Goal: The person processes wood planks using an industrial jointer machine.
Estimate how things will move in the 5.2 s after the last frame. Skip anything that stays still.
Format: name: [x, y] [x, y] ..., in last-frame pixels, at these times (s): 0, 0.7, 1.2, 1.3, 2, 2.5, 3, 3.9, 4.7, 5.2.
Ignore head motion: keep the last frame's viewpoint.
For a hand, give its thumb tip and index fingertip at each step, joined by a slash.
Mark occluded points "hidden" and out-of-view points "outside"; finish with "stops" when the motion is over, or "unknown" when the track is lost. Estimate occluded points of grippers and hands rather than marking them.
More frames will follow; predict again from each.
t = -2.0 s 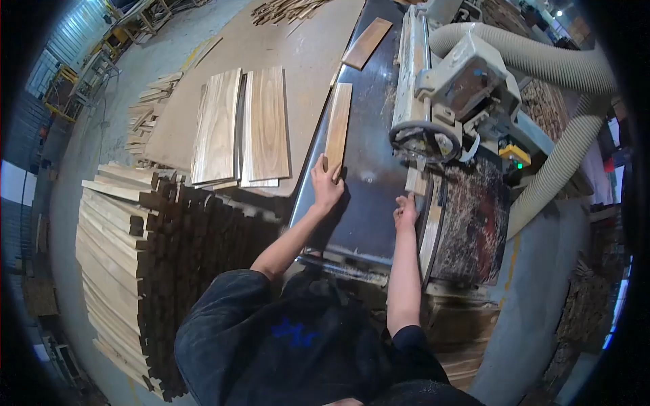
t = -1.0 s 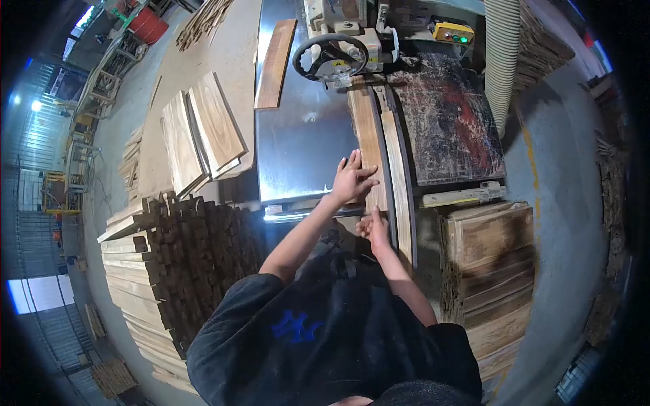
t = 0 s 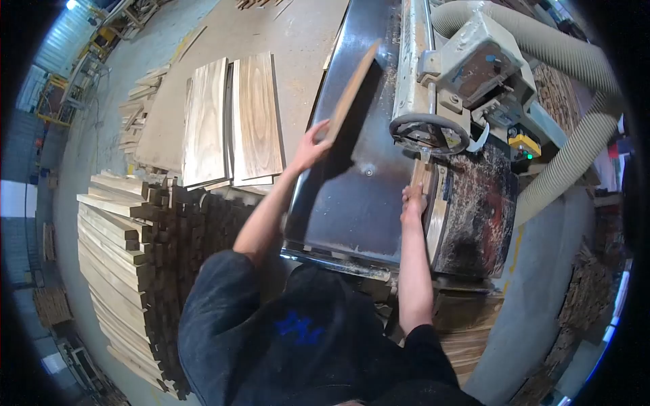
reddish-brown plank: [351, 91] [381, 239] [411, 224] [411, 215] [414, 183] [416, 176] hidden hidden hidden hidden
pale wood plank: hidden hidden [343, 103] [343, 103] [343, 103] [349, 160] [398, 232] [405, 186] hidden hidden
wide brown-grained plank: [258, 115] [258, 115] [258, 115] [258, 115] [258, 115] [258, 115] [258, 115] [258, 115] [325, 194] [390, 224]
left hand: [331, 146]/[332, 122] [348, 261]/[351, 246] [410, 250]/[401, 225] [412, 236]/[403, 211] [391, 159]/[373, 130] [357, 229]/[347, 196] [367, 286]/[378, 272] [336, 150]/[329, 130] [329, 243]/[323, 230] [383, 267]/[382, 254]
right hand: [419, 179]/[405, 185] [370, 290]/[369, 280] [388, 280]/[378, 276] [387, 266]/[379, 267] [410, 199]/[391, 212] [362, 235]/[367, 226] [360, 304]/[371, 291] [386, 225]/[402, 210] [355, 257]/[357, 239] [361, 306]/[380, 290]

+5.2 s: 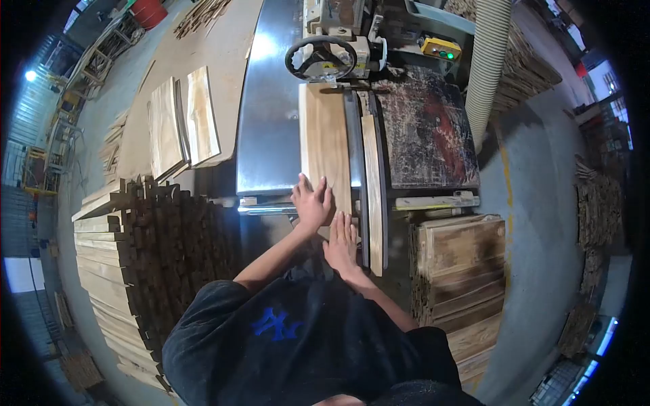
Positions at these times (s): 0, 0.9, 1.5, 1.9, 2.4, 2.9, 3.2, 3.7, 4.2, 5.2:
wide brown-grained plank: [325, 152] [333, 115] [325, 93] hidden hidden hidden hidden hidden hidden hidden
pale plank with yellow streak: [202, 115] [202, 115] [239, 127] [304, 159] [341, 150] [338, 124] [332, 115] [328, 99] hidden hidden
wide pale plank: [166, 127] [166, 127] [166, 127] [166, 127] [166, 127] [166, 127] [166, 127] [177, 143] [261, 169] [331, 126]
left hand: [328, 191]/[323, 178] [301, 104]/[297, 98] [246, 147]/[232, 140] [310, 238]/[304, 187] [332, 215]/[335, 163] [331, 148]/[331, 116] [220, 107]/[217, 106] [196, 162]/[170, 168] [288, 230]/[249, 208] [309, 182]/[311, 132]
right hand: [325, 243]/[337, 217] [320, 157]/[344, 138] [319, 124]/[333, 109] [320, 206]/[330, 186] [324, 226]/[342, 206] [317, 170]/[336, 146] [322, 151]/[337, 126] [318, 118]/[333, 101] [312, 200]/[317, 184] [325, 180]/[341, 160]

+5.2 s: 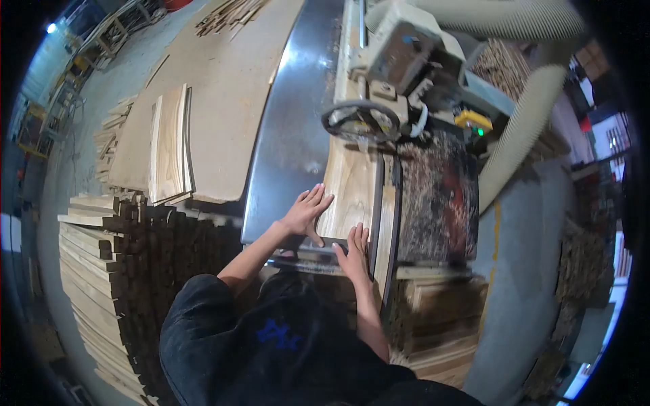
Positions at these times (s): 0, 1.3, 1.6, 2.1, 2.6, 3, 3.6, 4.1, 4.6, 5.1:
long pale wood strip: [385, 239] [385, 239] [382, 247] [329, 224] [313, 213] [311, 214] [313, 212] [310, 214] [321, 209] [393, 249]
narrow brown wood strip: hidden [304, 192] [304, 199] [302, 211] [303, 214] [304, 216] [306, 215] [304, 218] [307, 213] [286, 219]
left hand: [320, 247]/[332, 195] [285, 255]/[281, 234] [292, 258]/[291, 241] [295, 259]/[294, 242] [306, 267]/[300, 241] [304, 249]/[299, 231] [315, 210]/[302, 187] [314, 205]/[307, 191] [305, 197]/[303, 193] [287, 213]/[303, 205]
right hand: [336, 246]/[354, 227] [369, 265]/[395, 261] [369, 275]/[382, 270] [328, 232]/[332, 225] [311, 262]/[309, 259] [309, 258]/[312, 251] [310, 257]/[313, 251] [295, 273]/[306, 261] [317, 272]/[321, 264] [385, 322]/[388, 316]

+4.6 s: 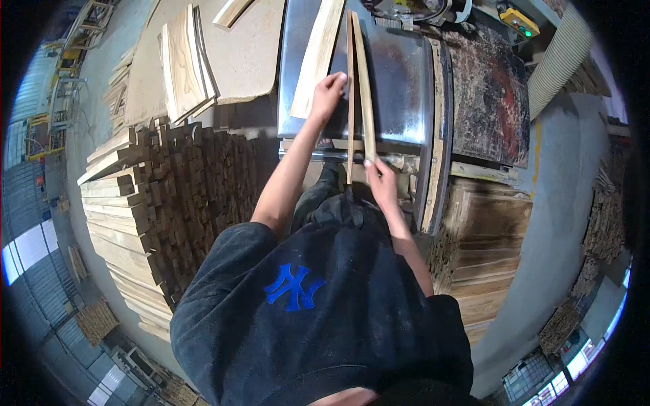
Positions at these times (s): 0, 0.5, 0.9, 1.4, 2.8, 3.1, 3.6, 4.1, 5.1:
long pale wood strip: [365, 96] [446, 143] [440, 126] stops
narrow brown wood strip: [350, 96] [328, 102] [323, 94] [299, 52] hidden hidden hidden hidden hidden
slim pale plank: [317, 56] [317, 56] [317, 56] [317, 56] [325, 34] [347, 56] [415, 104] [418, 74] [411, 39]
two-tone striped plank: [234, 10] [234, 10] [234, 10] [234, 10] outside [232, 32] [229, 46] stops
left hand: [347, 78]/[344, 76] [329, 95]/[347, 85] [316, 83]/[329, 85] [296, 60]/[289, 57] [246, 30]/[236, 24] [249, 78]/[236, 75] [415, 148]/[409, 128] [410, 60]/[401, 44] [282, 29]/[271, 17]
right hand: [368, 162]/[371, 154] [442, 224]/[444, 217] [419, 198]/[422, 190] [296, 133]/[296, 129] [287, 91]/[295, 71] [345, 123]/[342, 107] [390, 176]/[407, 155] [380, 133]/[411, 109] [392, 60]/[404, 51]

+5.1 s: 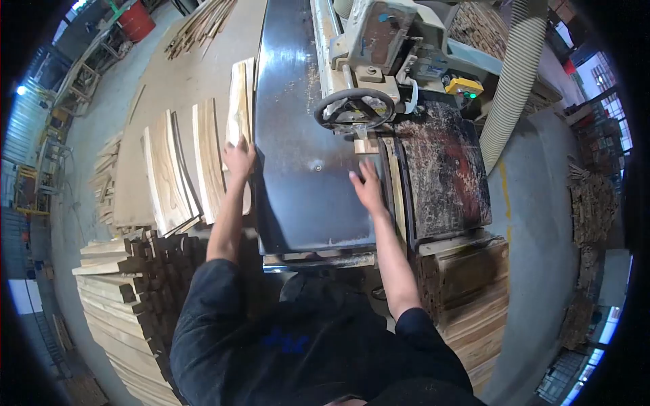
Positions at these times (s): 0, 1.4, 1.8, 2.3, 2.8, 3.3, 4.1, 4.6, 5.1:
whitish wood plank: [239, 105] [362, 174] [359, 158] hidden hidden hidden hidden hidden hidden
cream wavy-edged plank: [250, 91] [250, 91] [234, 125] [271, 193] [361, 218] [366, 187] [356, 153] hidden hidden
thin wood offcut: hidden hidden hidden hidden hidden hidden [262, 62] [201, 70] [210, 52]
left hand: [253, 146]/[241, 134] [284, 136]/[277, 124] [248, 158]/[229, 155] [295, 247]/[272, 234] [347, 294]/[355, 267] [352, 245]/[358, 215] [253, 87]/[248, 83] [194, 78]/[197, 79] [156, 175]/[153, 191]
right hand: [351, 172]/[362, 158] [373, 194]/[363, 207] [373, 164]/[361, 175] [354, 230]/[346, 234] [367, 279]/[363, 277] [368, 230]/[359, 243] [348, 182]/[350, 198] stops

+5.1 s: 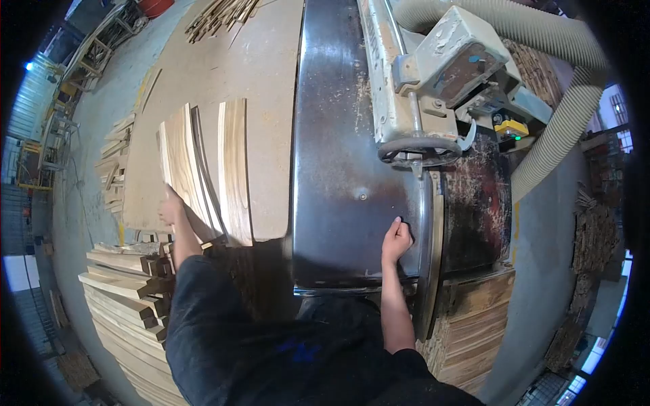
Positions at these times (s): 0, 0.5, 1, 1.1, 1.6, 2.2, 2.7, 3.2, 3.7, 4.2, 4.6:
two-tone striped plank: [235, 171] [235, 171] [235, 171] [235, 171] [237, 160] [394, 239] [411, 218] [409, 199] [405, 176] hidden hidden
wide white-edged plank: [187, 173] [191, 184] [191, 184] [191, 184] [191, 184] [191, 184] [191, 184] [191, 184] [241, 215] [315, 254] [363, 261]
thin wood offcut: [242, 40] [253, 22] [265, 5] [265, 5] [265, 5] [265, 5] [265, 5] [265, 5] hidden hidden hidden
left hand: [174, 178]/[168, 194] [279, 242]/[279, 260] [256, 218]/[247, 220] [261, 225]/[265, 228] [258, 196]/[237, 186] [399, 291]/[396, 275] [423, 244]/[418, 227] [382, 186]/[383, 176] [217, 193]/[207, 189] [329, 266]/[313, 254] [356, 269]/[339, 258]
right hand: [399, 218]/[395, 231] [397, 218]/[394, 230] [398, 217]/[394, 227] [397, 217]/[394, 227] [388, 226]/[389, 235] [393, 301]/[388, 299] [408, 266]/[398, 274] [412, 217]/[398, 228] [409, 180]/[396, 191] [372, 256]/[367, 259] [369, 306]/[371, 296]

